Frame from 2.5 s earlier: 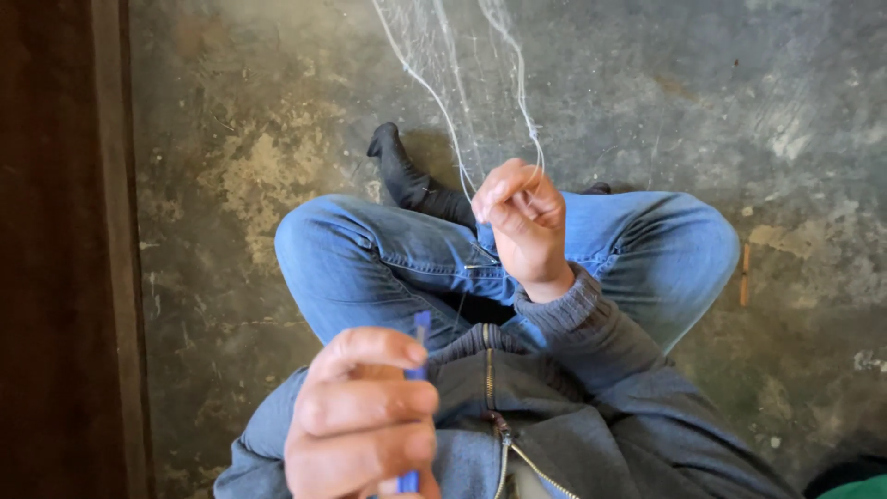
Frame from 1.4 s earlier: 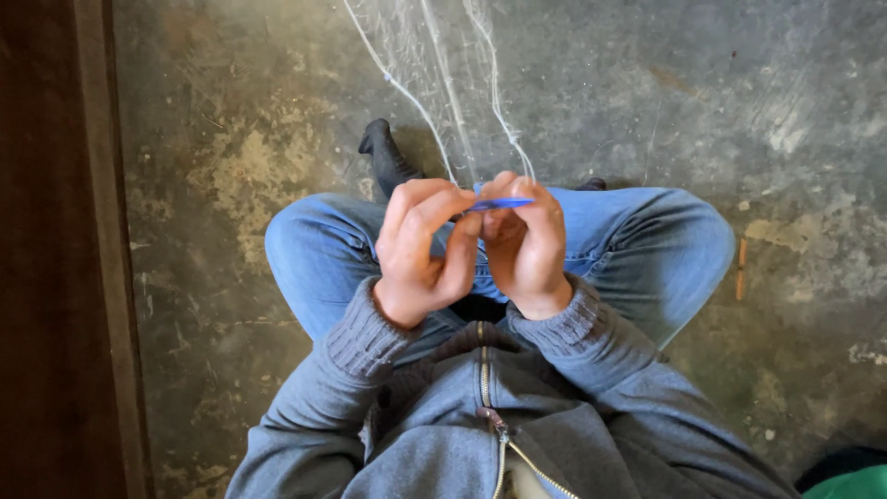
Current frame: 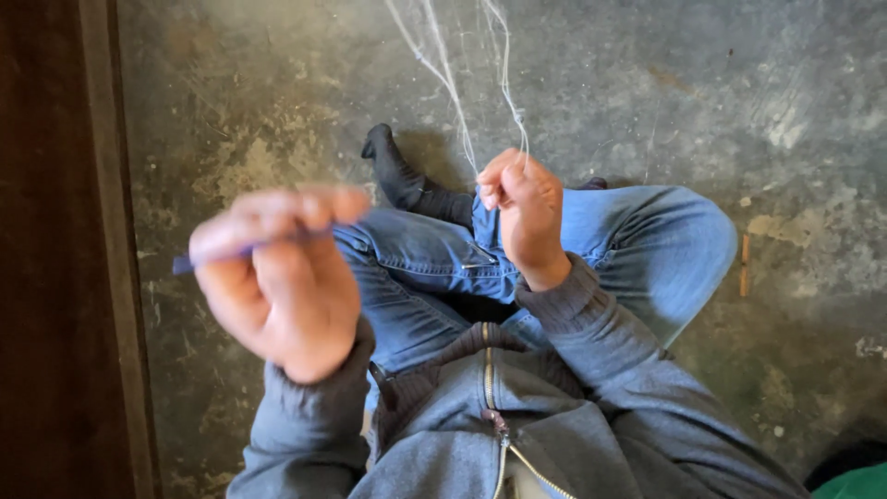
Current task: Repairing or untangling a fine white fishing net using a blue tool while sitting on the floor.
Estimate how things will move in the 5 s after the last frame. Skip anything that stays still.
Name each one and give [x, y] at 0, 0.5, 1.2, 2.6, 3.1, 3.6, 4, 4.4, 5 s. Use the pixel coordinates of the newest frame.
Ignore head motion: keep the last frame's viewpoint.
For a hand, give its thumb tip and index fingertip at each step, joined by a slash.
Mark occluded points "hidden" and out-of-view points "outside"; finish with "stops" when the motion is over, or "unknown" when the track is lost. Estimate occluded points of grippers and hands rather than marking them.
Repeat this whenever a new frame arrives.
blue netting needle: [256, 247] [438, 243] [385, 226] [385, 217] [416, 346] [473, 267] [457, 177] [472, 194] [604, 262]
white fishing net: [474, 83] [458, 75] [464, 75] [456, 64] [540, 56] [502, 46] [489, 57] [500, 64] [517, 47]
left hand: [291, 230]/[284, 224] [426, 225]/[437, 232] [351, 204]/[372, 205] [360, 195]/[378, 199] [427, 348]/[434, 321] [467, 264]/[486, 245] [455, 182]/[449, 169] [491, 200]/[455, 162] [600, 261]/[627, 263]
right hand: [506, 171]/[485, 186] [518, 177]/[506, 173] [566, 126]/[558, 116] [587, 116]/[552, 109] [585, 127]/[550, 112] [564, 106]/[550, 86] [547, 142]/[530, 126] [542, 177]/[528, 171] [622, 160]/[603, 153]

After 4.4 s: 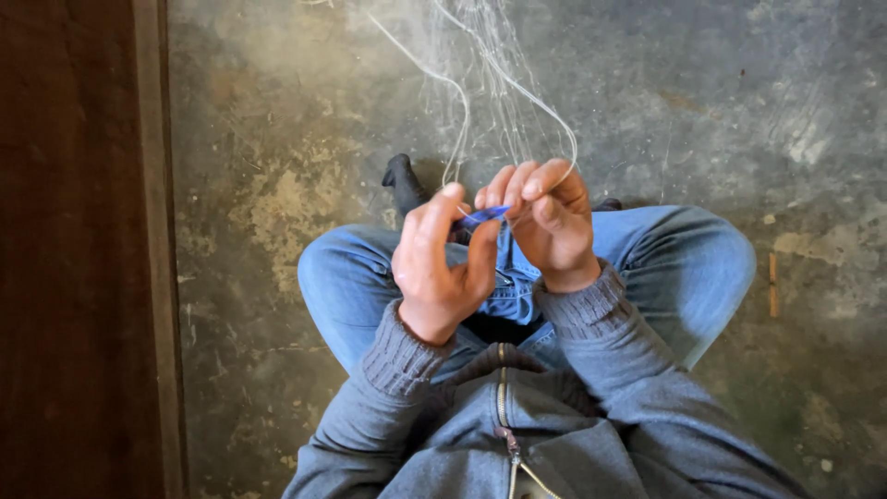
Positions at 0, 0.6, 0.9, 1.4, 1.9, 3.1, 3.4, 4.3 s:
blue netting needle: [474, 218] [599, 279] [605, 278] [687, 196] [687, 310] [557, 259] [400, 229] hidden
white fishing net: [499, 100] [514, 84] [517, 70] [513, 66] [558, 56] [528, 68] [507, 76] [496, 84]
left hand: [492, 223]/[458, 189] [594, 278]/[622, 280] [622, 298]/[652, 288] [683, 196]/[712, 194] [657, 322]/[707, 288] [549, 267]/[584, 256] [376, 248]/[416, 217] [534, 242]/[532, 238]
right hand: [542, 200]/[530, 195] [617, 182]/[598, 176] [617, 167]/[601, 140] [600, 171]/[589, 145] [666, 216]/[663, 195] [612, 167]/[625, 144] [561, 172]/[593, 167] [589, 159]/[579, 186]

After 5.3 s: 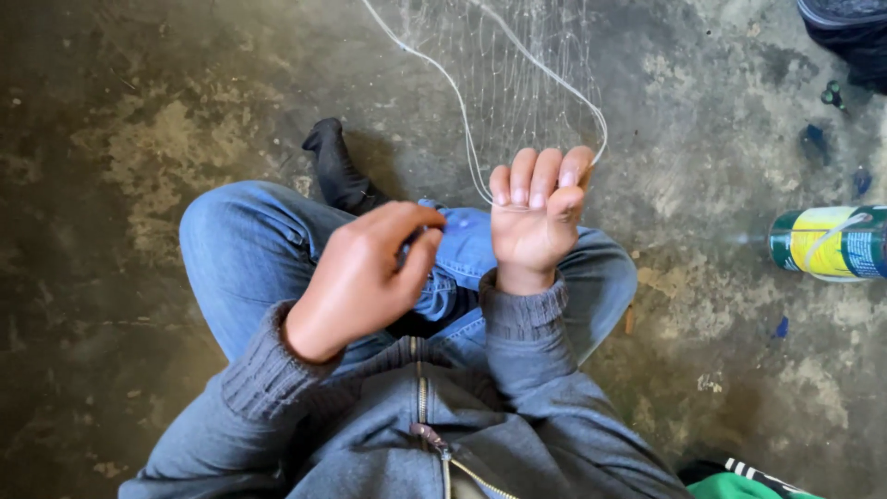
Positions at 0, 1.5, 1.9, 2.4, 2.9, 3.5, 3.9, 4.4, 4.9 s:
blue netting needle: [420, 233] [506, 332] [507, 320] [515, 326] [522, 348] [520, 353] [524, 365] [506, 361] [538, 382]
white fishing net: [516, 94] [483, 79] [504, 79] [537, 86] [523, 102] [534, 107] [528, 109] [522, 105] [503, 113]
left hand: [440, 234]/[448, 220] [493, 329]/[527, 303] [493, 320]/[520, 294] [507, 329]/[532, 302] [519, 343]/[531, 332] [519, 350]/[535, 333] [521, 364]/[539, 343] [504, 359]/[523, 338] [549, 396]/[554, 349]
right hand: [583, 195]/[567, 186] [510, 224]/[543, 204] [536, 206]/[565, 191] [565, 216]/[601, 207] [553, 234]/[585, 219] [562, 234]/[604, 221] [546, 243]/[590, 225] [562, 239]/[591, 225] [503, 251]/[558, 227]

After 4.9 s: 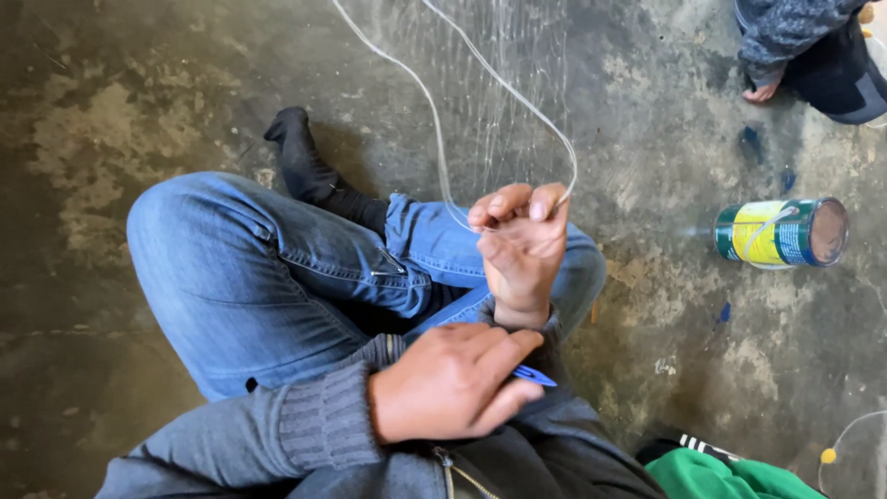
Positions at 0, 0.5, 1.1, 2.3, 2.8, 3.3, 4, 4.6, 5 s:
blue netting needle: [524, 373] [459, 238] [476, 360] [461, 205] [473, 204] [277, 159] [384, 368] [475, 239] [470, 210]
white fishing net: [485, 104] [493, 92] [505, 96] [495, 94] [491, 93] [462, 83] [491, 95] [524, 104] [495, 108]
left hand: [535, 386]/[538, 340] [465, 249]/[459, 190] [471, 346]/[510, 325] [431, 204]/[449, 192] [451, 203]/[457, 196] [300, 176]/[383, 190] [384, 356]/[425, 340] [446, 233]/[462, 222] [451, 214]/[455, 201]
right hand: [486, 243]/[538, 219] [530, 192]/[541, 202] [529, 214]/[552, 205] [515, 205]/[540, 208] [508, 213]/[534, 215] [469, 181]/[497, 186] [498, 209]/[530, 203] [540, 194]/[560, 206] [524, 205]/[539, 216]

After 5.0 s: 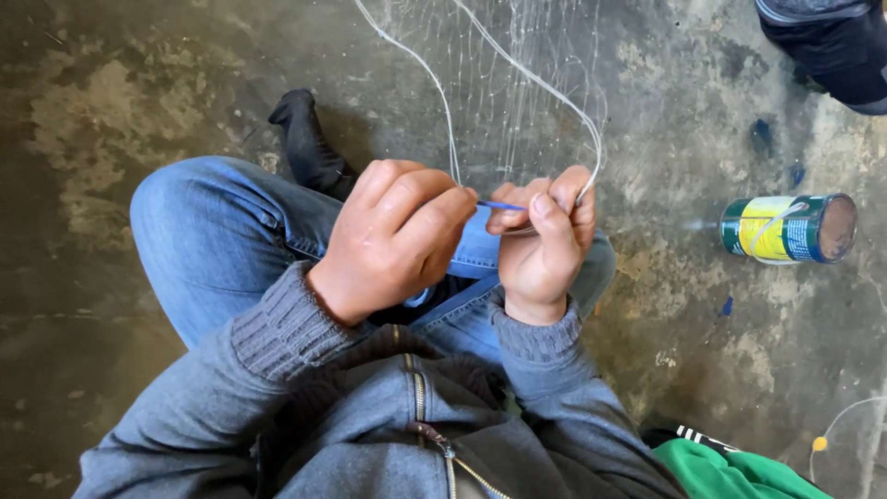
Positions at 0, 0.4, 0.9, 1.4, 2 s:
blue netting needle: [485, 204] [453, 204] [512, 220] [374, 267] outside
white fishing net: [513, 97] [514, 98] [491, 93] [547, 107] [564, 127]
left hand: [466, 208]/[470, 194] [434, 200]/[438, 200] [506, 225]/[520, 205] [362, 282]/[370, 254] [395, 495]/[446, 451]
right hand: [539, 199]/[553, 210] [540, 197]/[556, 210] [518, 206]/[537, 218] [619, 217]/[594, 213] [633, 233]/[599, 229]

